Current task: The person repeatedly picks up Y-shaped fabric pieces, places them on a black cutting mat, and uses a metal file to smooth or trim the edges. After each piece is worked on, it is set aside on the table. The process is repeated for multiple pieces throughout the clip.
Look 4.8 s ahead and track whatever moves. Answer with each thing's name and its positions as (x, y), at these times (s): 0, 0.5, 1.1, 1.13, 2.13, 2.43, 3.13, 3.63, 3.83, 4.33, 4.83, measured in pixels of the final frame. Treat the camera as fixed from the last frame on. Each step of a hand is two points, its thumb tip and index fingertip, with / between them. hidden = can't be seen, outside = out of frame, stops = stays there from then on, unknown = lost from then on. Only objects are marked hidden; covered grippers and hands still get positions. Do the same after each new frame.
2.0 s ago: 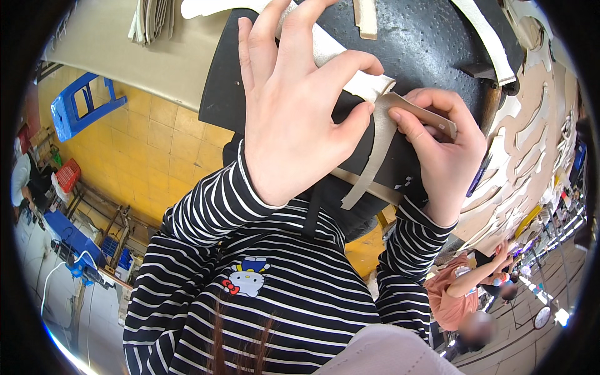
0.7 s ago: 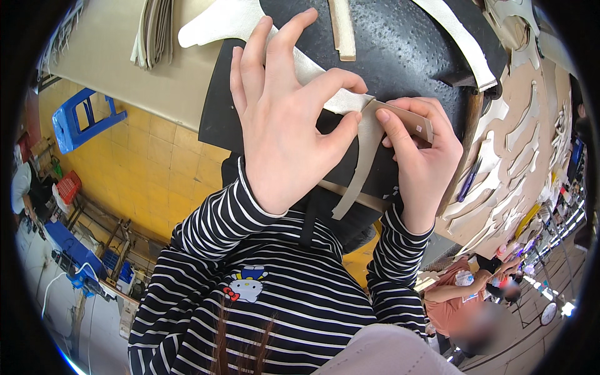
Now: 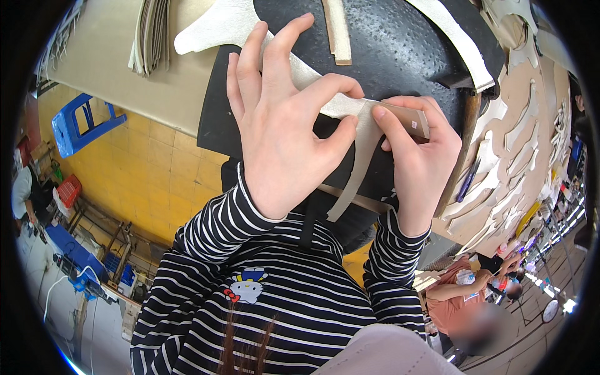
wooden-handled hammer: (472, 114) (472, 114) (529, 287) (530, 291) (391, 167) (451, 138) stops
long cream forked fabric piece: (302, 72) (282, 57) (279, 55) (279, 54) (274, 43) (257, 49) (311, 169) (320, 174) (314, 165) (232, 114) (239, 101)
beige Y-shaped fabric piece with thin tail: (368, 127) (373, 135) (373, 135) (373, 135) (373, 135) (372, 144) (408, 220) (407, 227) (409, 200) (372, 201) (377, 221)
left hand: (344, 119)/(347, 97) (324, 137)/(360, 111) (313, 115)/(333, 102) (312, 114)/(333, 102) (324, 108)/(336, 85) (343, 118)/(352, 96) (361, 189)/(373, 170) (366, 204)/(377, 173) (350, 196)/(356, 162) (322, 189)/(327, 175) (324, 194)/(328, 182)
right hand: (380, 111)/(387, 105) (454, 121)/(480, 102) (498, 264)/(508, 232) (508, 281)/(518, 250) (392, 179)/(407, 150) (439, 155)/(467, 134) (403, 198)/(366, 185) (409, 195)/(363, 200) (391, 190)/(366, 179) (341, 191)/(334, 198) (364, 208)/(352, 223)

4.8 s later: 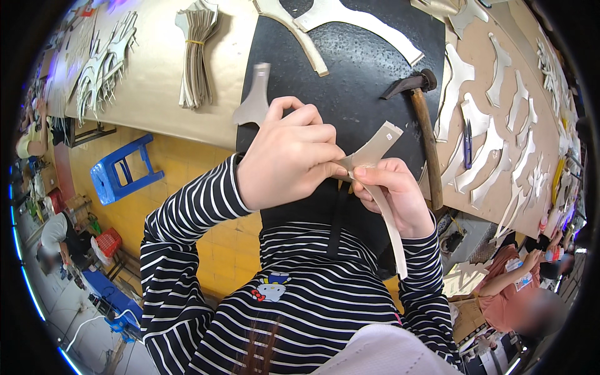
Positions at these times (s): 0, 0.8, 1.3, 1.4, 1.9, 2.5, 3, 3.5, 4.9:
long cream forked fabric piece: (260, 112) (249, 70) (259, 74) (258, 74) (263, 78) (262, 78) (257, 75) (256, 76) (275, 88)
beige Y-shaped fabric piece with thin tail: (364, 161) (394, 140) (364, 131) (369, 140) (378, 137) (358, 126) (369, 121) (355, 117) (393, 167)
left hand: (332, 171)/(331, 158) (327, 105)/(340, 81) (325, 109)/(335, 96) (326, 110)/(337, 98) (321, 119)/(333, 104) (320, 113)/(327, 88) (321, 114)/(328, 92) (321, 115)/(326, 92) outside
right hand: (361, 168)/(358, 187) (398, 150)/(398, 133) (372, 133)/(371, 122) (372, 143)/(370, 132) (376, 155)/(382, 140) (368, 121)/(369, 110) (373, 111)/(379, 96) (360, 114)/(369, 98) (409, 172)/(417, 153)

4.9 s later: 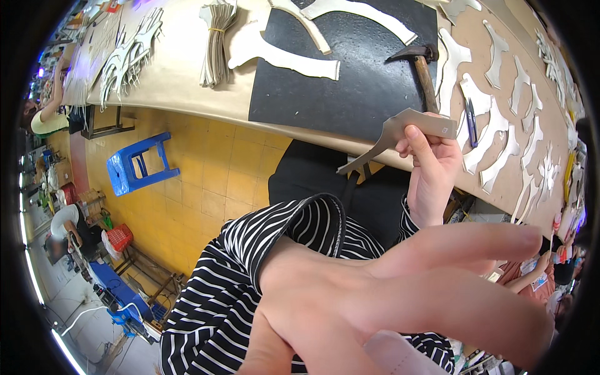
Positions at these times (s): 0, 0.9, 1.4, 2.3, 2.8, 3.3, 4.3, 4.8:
long cream forked fabric piece: (283, 59) (270, 53) (272, 57) (279, 61) stops
beige Y-shaped fabric piece with thin tail: (394, 129) (414, 135) (405, 136) (348, 95) stops
left hand: outside (322, 78)/(323, 52) (325, 89)/(329, 70) (328, 92)/(333, 76) (330, 95)/(336, 77) (329, 96)/(335, 74) (330, 99)/(333, 75) (335, 97)/(335, 78)
right hand: (409, 132)/(416, 117) (426, 142)/(430, 129) (417, 148)/(428, 137) (363, 100)/(372, 81) stops

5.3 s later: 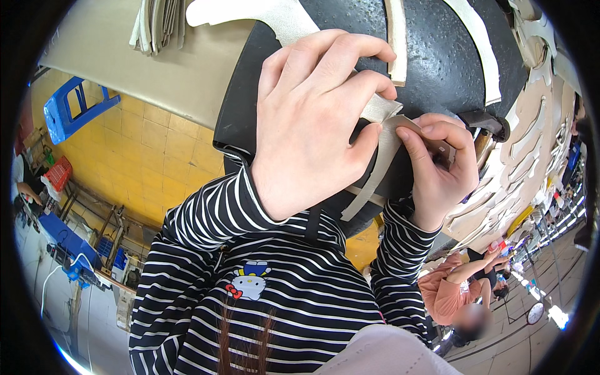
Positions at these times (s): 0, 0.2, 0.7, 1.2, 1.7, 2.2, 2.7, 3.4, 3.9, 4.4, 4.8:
wooden-handled hammer: (482, 140) (482, 140) (482, 140) (482, 140) (482, 140) (482, 140) (482, 140) (507, 268) (439, 143) (511, 248) (490, 266)
long cream forked fabric piece: (298, 27) (297, 28) (297, 26) (294, 26) (295, 25) (320, 51) (325, 51) (333, 37) stops
left hand: (365, 123)/(381, 101) (365, 123)/(381, 103) (368, 119)/(379, 100) (368, 118)/(379, 99) (367, 117)/(380, 99) (353, 156)/(380, 124) (346, 155)/(362, 131) (344, 132)/(365, 111) stops
right hand: (399, 129)/(421, 126) (399, 125)/(421, 121) (399, 125)/(420, 121) (402, 115)/(420, 112) (405, 108)/(421, 109) (405, 107)/(425, 107) (471, 142)/(511, 133) (497, 261)/(503, 227) (435, 167)/(440, 151) (498, 248)/(501, 223) (484, 268)/(499, 233)

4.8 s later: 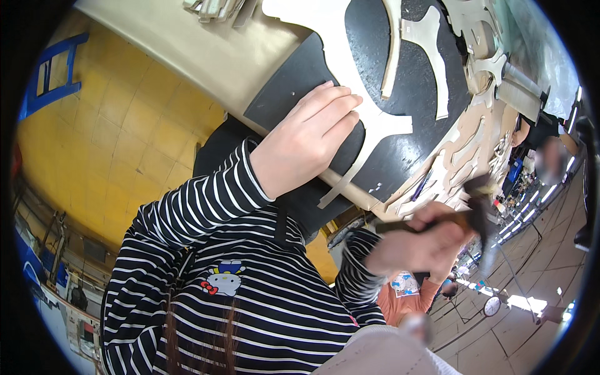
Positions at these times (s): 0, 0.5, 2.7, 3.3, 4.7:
wooden-handled hammer: (455, 221) (391, 162) (430, 173) stops
long cream forked fabric piece: (338, 56) (338, 57) (414, 264) (409, 289) (402, 258)
beige Y-shaped fabric piece with thin tail: (378, 129) (378, 129) (441, 278) (436, 307) (439, 262)
left hand: (335, 129)/(355, 114) (333, 129)/(353, 114) (438, 267)/(438, 251) (418, 291)/(414, 281) (411, 250)/(416, 248)
right hand: (451, 224)/(455, 199) (389, 176)/(387, 177) (443, 241)/(420, 254) (425, 305)/(424, 291) (423, 244)/(427, 238)

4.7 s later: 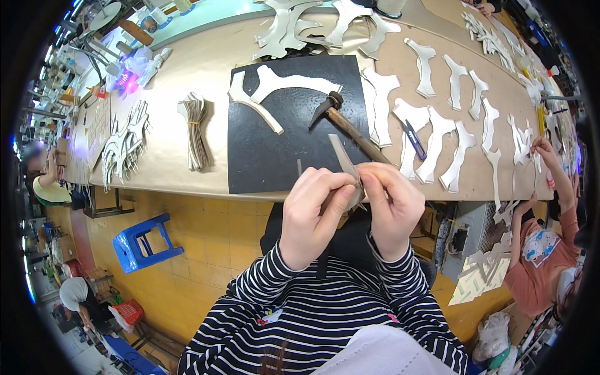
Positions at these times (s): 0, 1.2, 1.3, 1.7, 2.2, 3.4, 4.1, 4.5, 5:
long cream forked fabric piece: (349, 201) (302, 192) (300, 195) (269, 179) (282, 189) (316, 210) (378, 217) (388, 215) (455, 210)
beige Y-shaped fabric piece with thin tail: (352, 171) (321, 169) (317, 170) (310, 157) (321, 126) (325, 126) (325, 126) (326, 126) (478, 164)
left hand: (350, 188)/(348, 183) (322, 182)/(318, 181) (321, 184)/(315, 182) (312, 172)/(309, 173) (264, 171)/(272, 173) (317, 178)/(319, 180) (364, 183)/(368, 171) (321, 145)/(317, 136) (470, 182)/(475, 175)
right hand: (361, 175)/(361, 168) (333, 176)/(330, 168) (328, 178)/(326, 170) (322, 166)/(322, 160) (346, 120)/(340, 118) (332, 192)/(335, 189) (398, 199)/(402, 186) (414, 195)/(413, 184) (476, 190)/(473, 182)

